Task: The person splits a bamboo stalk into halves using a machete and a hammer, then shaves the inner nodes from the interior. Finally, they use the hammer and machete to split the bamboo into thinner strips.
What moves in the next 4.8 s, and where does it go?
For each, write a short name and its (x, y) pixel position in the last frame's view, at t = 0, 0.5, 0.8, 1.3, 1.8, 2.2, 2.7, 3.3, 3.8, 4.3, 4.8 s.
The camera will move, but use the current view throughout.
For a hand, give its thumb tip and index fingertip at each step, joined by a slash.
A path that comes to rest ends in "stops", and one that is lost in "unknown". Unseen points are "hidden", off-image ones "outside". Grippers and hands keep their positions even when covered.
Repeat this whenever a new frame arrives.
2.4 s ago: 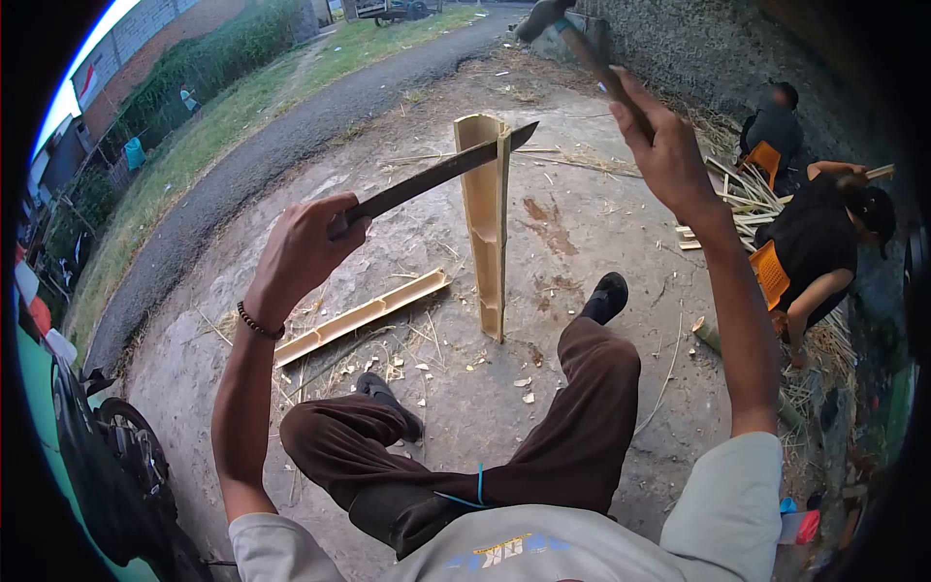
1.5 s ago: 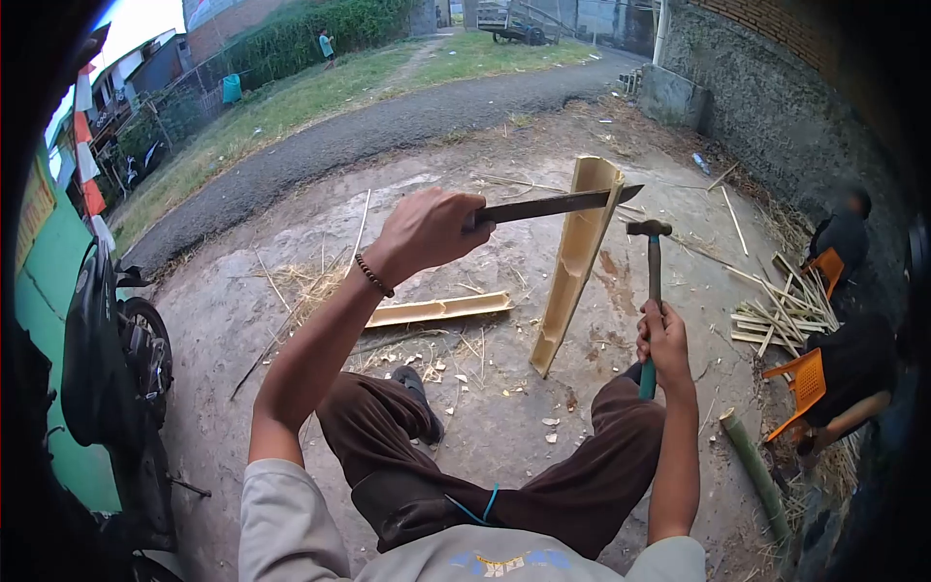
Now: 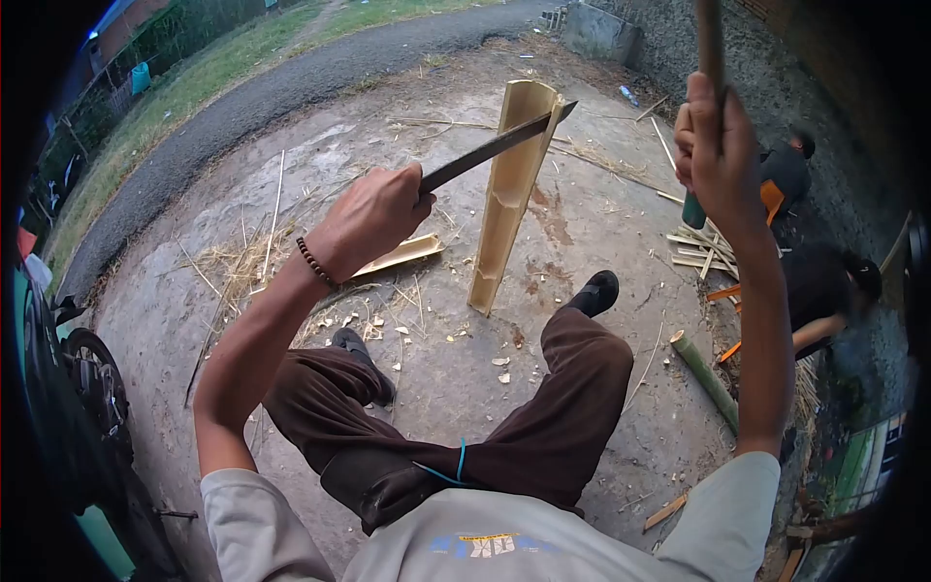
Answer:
machete: (487, 150) (489, 156) (490, 162) (479, 169) (477, 173) (470, 180) (459, 178) (472, 186) (458, 184) (464, 188) (470, 194)
hammer with teal grip: (710, 70) (642, 95) (736, 60) (682, 97) (702, 93) (641, 130) (648, 153) (732, 166) (697, 199) (642, 183) (592, 217)
left hand: (433, 196)/(407, 196) (432, 204)/(405, 203) (420, 214)/(398, 207) (402, 219)/(381, 208) (401, 220)/(381, 208) (398, 221)/(379, 211) (382, 224)/(365, 213) (398, 222)/(382, 210) (389, 221)/(373, 209) (397, 222)/(382, 206) (403, 222)/(387, 211)
right hand: (684, 97)/(672, 107) (659, 122)/(657, 140) (728, 79)/(716, 102) (674, 118)/(672, 139) (684, 91)/(683, 119) (650, 149)/(653, 174) (659, 176)/(661, 194) (717, 109)/(704, 136) (683, 131)/(674, 162) (634, 184)/(629, 203) (584, 210)/(597, 226)

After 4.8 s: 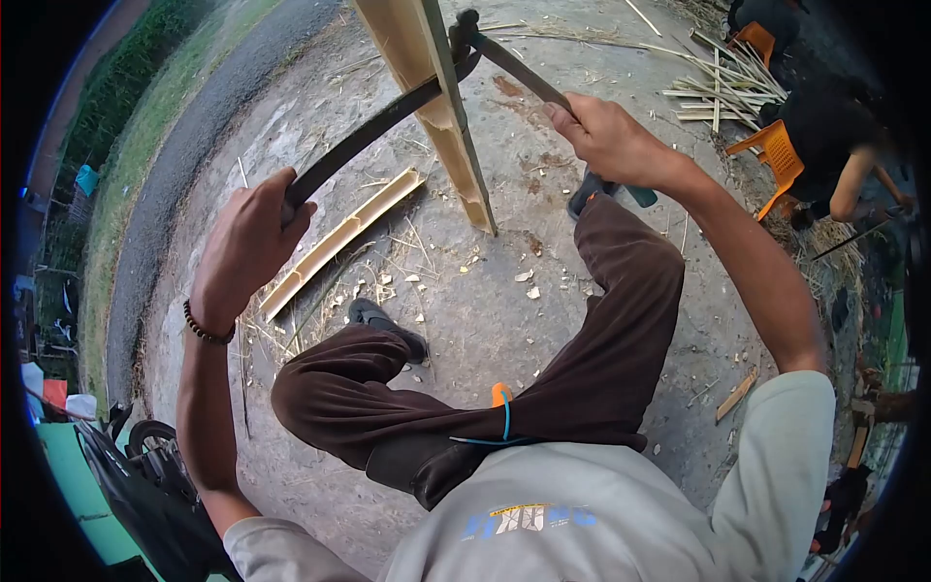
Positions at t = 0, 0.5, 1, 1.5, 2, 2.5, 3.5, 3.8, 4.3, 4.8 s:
machete: (375, 127) (391, 126) (433, 141) (393, 133) (392, 135) (386, 116) (418, 89) (441, 83) (414, 120) (425, 147)
hammer with teal grip: (545, 92) (575, 66) (688, 75) (590, 100) (532, 180) (520, 271) (506, 314) (508, 323) (528, 253) (558, 37)
half bamboo stalk: (444, 116) (453, 122) (486, 121) (451, 119) (438, 107) (430, 85) (465, 79) (479, 75) (445, 90) (421, 103)
left hand: (307, 201)/(287, 198) (329, 201)/(309, 185) (361, 214)/(341, 206) (336, 209)/(317, 204) (333, 208)/(312, 208) (350, 169)/(322, 190) (370, 138)/(347, 148) (400, 142)/(378, 153) (400, 193)/(394, 180) (428, 201)/(405, 194)
right hand: (529, 85)/(559, 102) (581, 66)/(598, 92) (661, 33)/(660, 81) (612, 123)/(622, 149) (543, 195)/(557, 213) (512, 277)/(518, 287) (519, 324)/(525, 321) (524, 327)/(524, 326) (535, 265)/(550, 274) (571, 66)/(586, 65)

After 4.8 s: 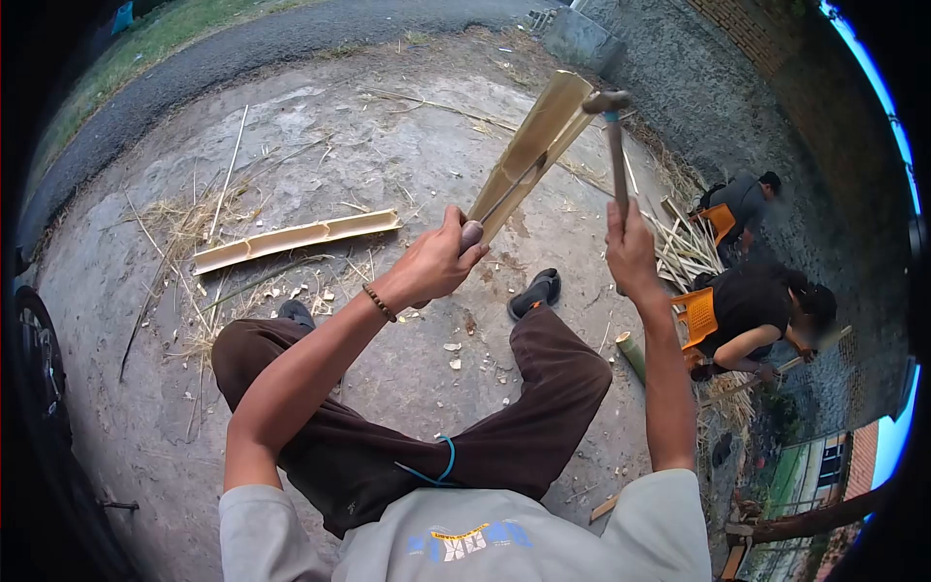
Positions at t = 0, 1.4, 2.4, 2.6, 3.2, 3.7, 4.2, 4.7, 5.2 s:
machete: (502, 202) (489, 210) (485, 219) (481, 215) (484, 212) (484, 215) (477, 205) (473, 210) (479, 205)
hammer with teal grip: (620, 182) (663, 160) (656, 144) (584, 197) (578, 201) (599, 183) (656, 143) (683, 144) (486, 280)
half bamboo stalk: (519, 172) (503, 179) (502, 187) (498, 184) (501, 174) (504, 183) (500, 176) (497, 177) (513, 191)
left hand: (486, 240)/(461, 226) (469, 252)/(451, 234) (461, 267)/(447, 245) (456, 263)/(442, 242) (454, 263)/(440, 241) (454, 263)/(438, 243) (446, 259)/(426, 242) (443, 261)/(423, 246) (438, 257)/(417, 259)
right hand: (620, 203)/(623, 205) (647, 179)/(638, 201) (642, 174)/(631, 196) (601, 207)/(600, 223) (583, 215)/(585, 236) (598, 203)/(592, 227) (637, 171)/(627, 198) (630, 168)/(619, 193) (487, 304)/(482, 310)

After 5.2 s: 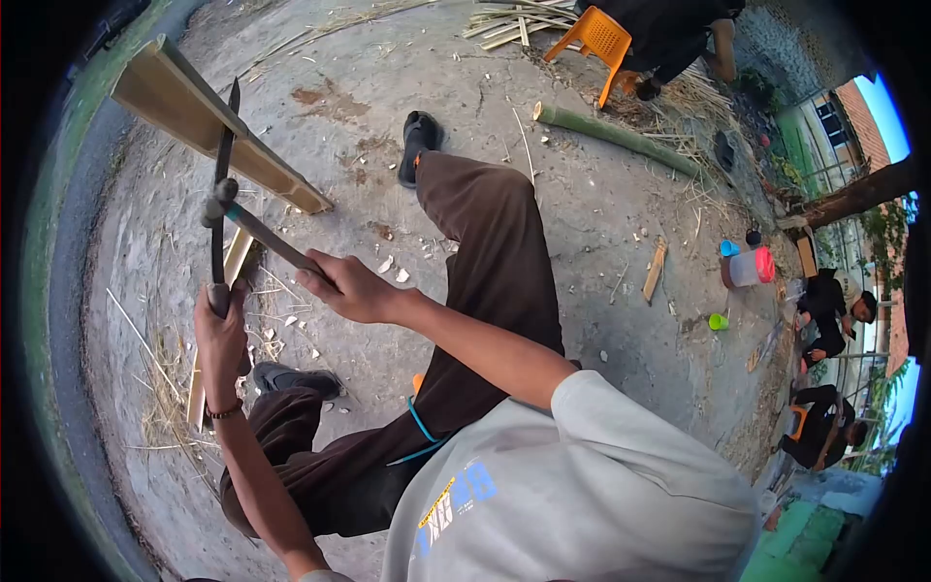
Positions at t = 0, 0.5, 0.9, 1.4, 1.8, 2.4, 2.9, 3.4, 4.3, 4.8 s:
machete: (220, 196) (182, 180) (175, 183) (190, 177) (185, 174) (171, 180) (176, 183) (180, 181) (182, 191) (186, 186)
hammer with teal grip: (284, 250) (340, 102) (268, 96) outside (272, 75) (281, 89) (262, 86) (284, 103) (280, 113) (287, 46)
half bamboo stalk: (233, 145) (209, 134) (202, 137) (222, 134) (219, 133) (205, 151) (211, 152) (213, 146) (221, 167) (228, 169)
left hand: (238, 278)/(229, 300) (165, 243)/(153, 294) (160, 241)/(150, 294) (165, 239)/(154, 286) (160, 236)/(146, 282) (154, 244)/(141, 287) (153, 239)/(143, 281) (161, 238)/(148, 272) (167, 243)/(154, 279) (171, 242)/(159, 278)
right hand: (302, 273)/(314, 272) (343, 119)/(340, 122) (277, 97)/(287, 83) unknown

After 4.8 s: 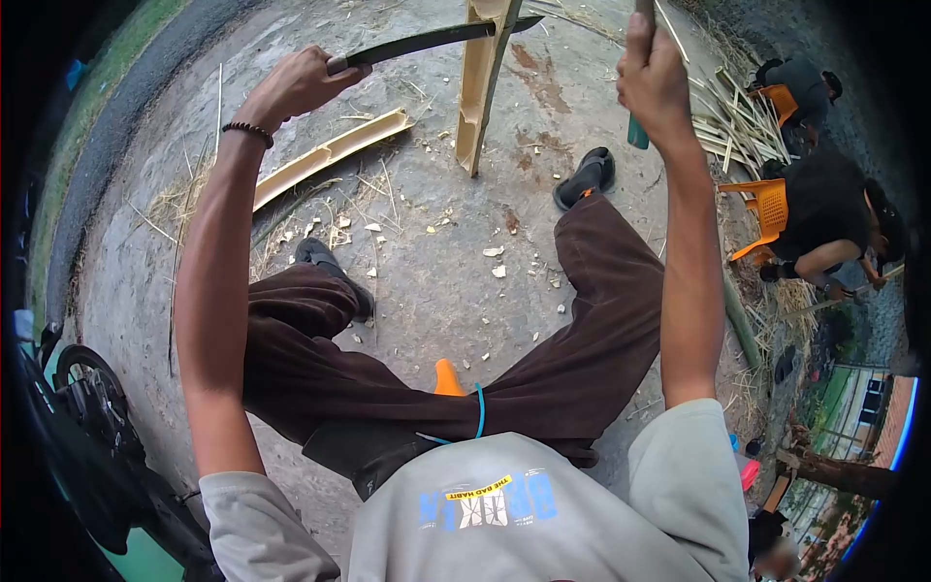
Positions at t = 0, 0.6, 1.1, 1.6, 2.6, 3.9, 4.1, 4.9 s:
machete: (428, 39) (429, 52) (431, 56) (431, 59) (439, 65) (408, 79) (405, 79) (349, 92)
hammer with teal grip: (642, 36) (577, 67) (573, 54) (616, 103) (615, 113) (680, 142) (677, 149) (672, 156)
half bamboo stalk: (482, 65) (481, 65) (480, 70) (485, 92) (489, 33) (446, 31) (444, 34) (381, 58)
left hand: (368, 71)/(319, 91) (373, 84)/(329, 100) (376, 84)/(330, 97) (377, 90)/(331, 107) (373, 99)/(322, 115) (347, 118)/(302, 134) (344, 120)/(303, 137) (294, 132)/(268, 138)
right hand: (624, 30)/(626, 49) (571, 65)/(584, 87) (576, 54)/(587, 74) (597, 50)/(596, 79) (597, 126)/(586, 130) (679, 134)/(668, 163) (678, 138)/(667, 149) (674, 143)/(667, 161)

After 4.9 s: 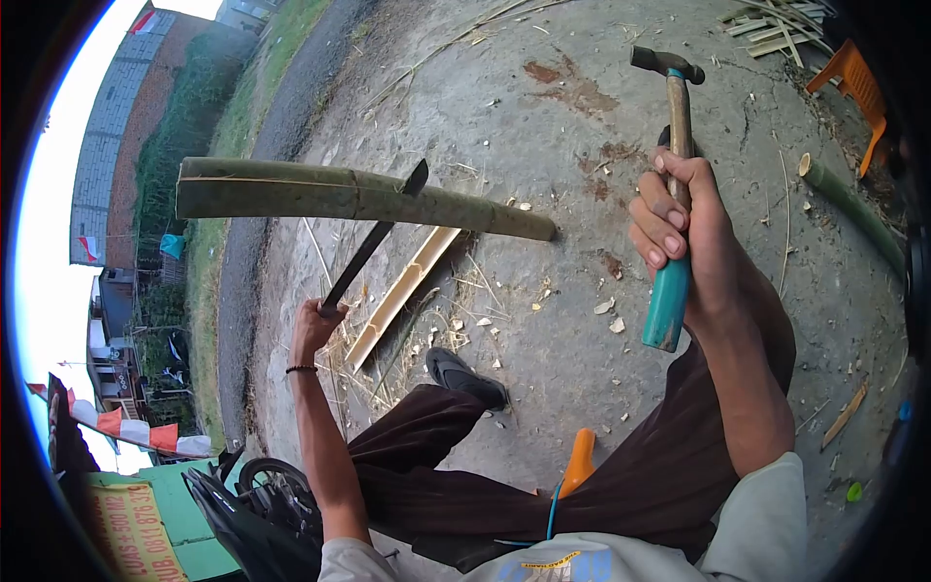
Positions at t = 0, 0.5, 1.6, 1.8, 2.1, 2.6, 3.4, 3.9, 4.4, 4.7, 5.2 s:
machete: (371, 244) (366, 254) (405, 208) (432, 203) (468, 231) (418, 223) (408, 239) (412, 238) (397, 229) (394, 228) (406, 225)
hammer with teal grip: (679, 175) (669, 181) (606, 186) (556, 177) (590, 182) (605, 165) (154, 322) (494, 186) (547, 216) (490, 122) (481, 152)
half bamboo stalk: (378, 198) (374, 213) (421, 133) (447, 108) (519, 100) (439, 151) (399, 169) (412, 168) (398, 176) (410, 184) (424, 178)
left hand: (345, 303)/(326, 319) (343, 307)/(327, 321) (359, 287)/(341, 295) (395, 284)/(369, 296) (420, 298)/(392, 305) (393, 297)/(377, 307) (384, 304)/(382, 311) (376, 299)/(373, 315) (378, 300)/(376, 316) (372, 300)/(366, 316) (376, 297)/(372, 311)
right hand: (672, 149)/(674, 189) (659, 150)/(657, 182) (585, 183)/(581, 187) (554, 178)/(540, 185) (572, 155)/(557, 158) (585, 173)/(579, 153) (226, 393)/(155, 216) (480, 187)/(496, 180) (544, 223)/(566, 211) (482, 148)/(506, 163) (474, 172)/(510, 178)

